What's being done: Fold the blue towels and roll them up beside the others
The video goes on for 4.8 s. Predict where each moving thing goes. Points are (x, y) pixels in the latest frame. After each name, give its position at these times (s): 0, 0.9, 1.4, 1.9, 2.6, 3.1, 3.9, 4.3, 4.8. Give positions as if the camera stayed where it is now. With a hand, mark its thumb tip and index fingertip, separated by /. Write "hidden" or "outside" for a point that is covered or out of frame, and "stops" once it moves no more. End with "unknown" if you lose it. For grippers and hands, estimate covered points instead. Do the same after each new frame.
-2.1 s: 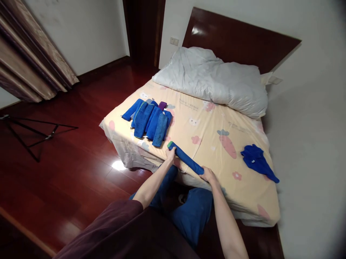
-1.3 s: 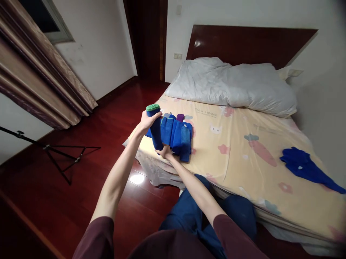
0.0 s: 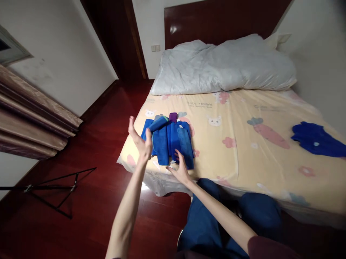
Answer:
plain royal blue towel: (316, 140) (316, 140) (316, 140) (272, 168) (274, 215) outside (259, 258) (260, 211) (296, 175)
left hand: (147, 130)/(130, 118) (227, 188)/(225, 187) (226, 186)/(224, 185) (237, 196)/(236, 186) outside (255, 207)/(260, 205) (185, 231)/(209, 228) (191, 178)/(191, 176) (209, 147)/(207, 144)
right hand: (167, 167)/(176, 151) (311, 163)/(306, 157) (319, 150)/(308, 148) (271, 199)/(257, 192) outside unknown

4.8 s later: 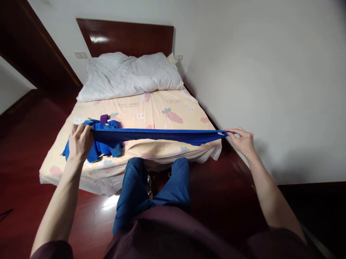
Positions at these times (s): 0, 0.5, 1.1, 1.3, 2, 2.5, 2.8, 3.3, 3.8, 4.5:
plain royal blue towel: (158, 135) (169, 146) (165, 110) (165, 114) (164, 131) (163, 135) stops
left hand: (91, 131)/(95, 130) (107, 130)/(110, 130) (114, 102)/(116, 102) (118, 116)/(120, 116) (128, 145)/(129, 145) (136, 146)/(139, 141) (159, 135)/(158, 129) (159, 140)/(158, 134) (137, 142)/(133, 137) (161, 129)/(159, 124)
right hand: (228, 132)/(223, 131) (235, 133)/(235, 132) (217, 105)/(216, 103) unknown

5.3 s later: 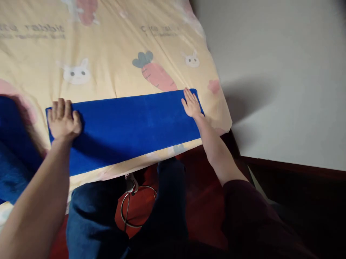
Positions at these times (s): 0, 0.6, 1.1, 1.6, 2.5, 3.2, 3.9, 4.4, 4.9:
plain royal blue towel: (132, 129) (132, 129) (132, 129) (132, 129) (139, 129) (138, 130) (145, 136) (125, 192) hidden
left hand: (79, 112)/(68, 100) (77, 161)/(67, 147) (91, 224)/(75, 211) (100, 224)/(77, 217) (135, 103)/(137, 96) (134, 94)/(134, 92) (124, 75)/(126, 74) unknown
right hand: (182, 99)/(183, 89) (188, 119)/(191, 107) (174, 161)/(172, 155) (150, 164)/(149, 163) (147, 155)/(145, 152) (148, 158)/(146, 157) (166, 168)/(162, 170) unknown

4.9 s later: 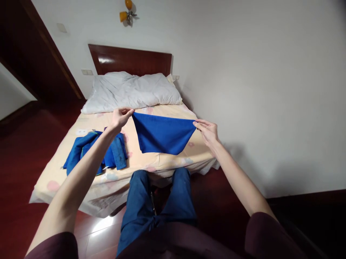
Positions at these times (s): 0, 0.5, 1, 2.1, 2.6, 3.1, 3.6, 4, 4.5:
plain royal blue towel: (163, 134) (164, 148) (162, 139) (155, 145) (154, 149) (153, 151) (154, 151) (155, 149) (155, 149)
left hand: (136, 110)/(133, 112) (138, 125)/(134, 126) (143, 115)/(140, 117) (138, 159)/(136, 158) (136, 162)/(136, 160) (170, 161)/(170, 161) (171, 164)/(173, 161) (163, 151)/(161, 149) (150, 141)/(148, 136)
right hand: (193, 122)/(195, 121) (196, 142)/(198, 139) (180, 120)/(183, 120) (170, 156)/(174, 157) (170, 162)/(172, 160) (165, 138)/(166, 139) (167, 136)/(167, 138) (163, 139)/(164, 135) (163, 141)/(164, 136)

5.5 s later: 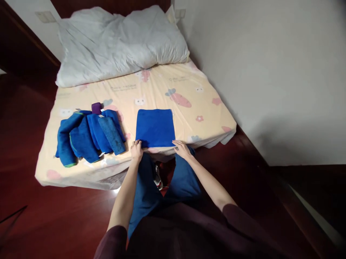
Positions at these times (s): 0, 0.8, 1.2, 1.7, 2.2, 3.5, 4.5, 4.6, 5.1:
right hand: (175, 147)/(170, 142) (179, 145)/(174, 140) (180, 140)/(177, 136) (178, 137)/(179, 135) (177, 140)/(178, 136) (180, 142)/(175, 137) (179, 138)/(178, 137) stops

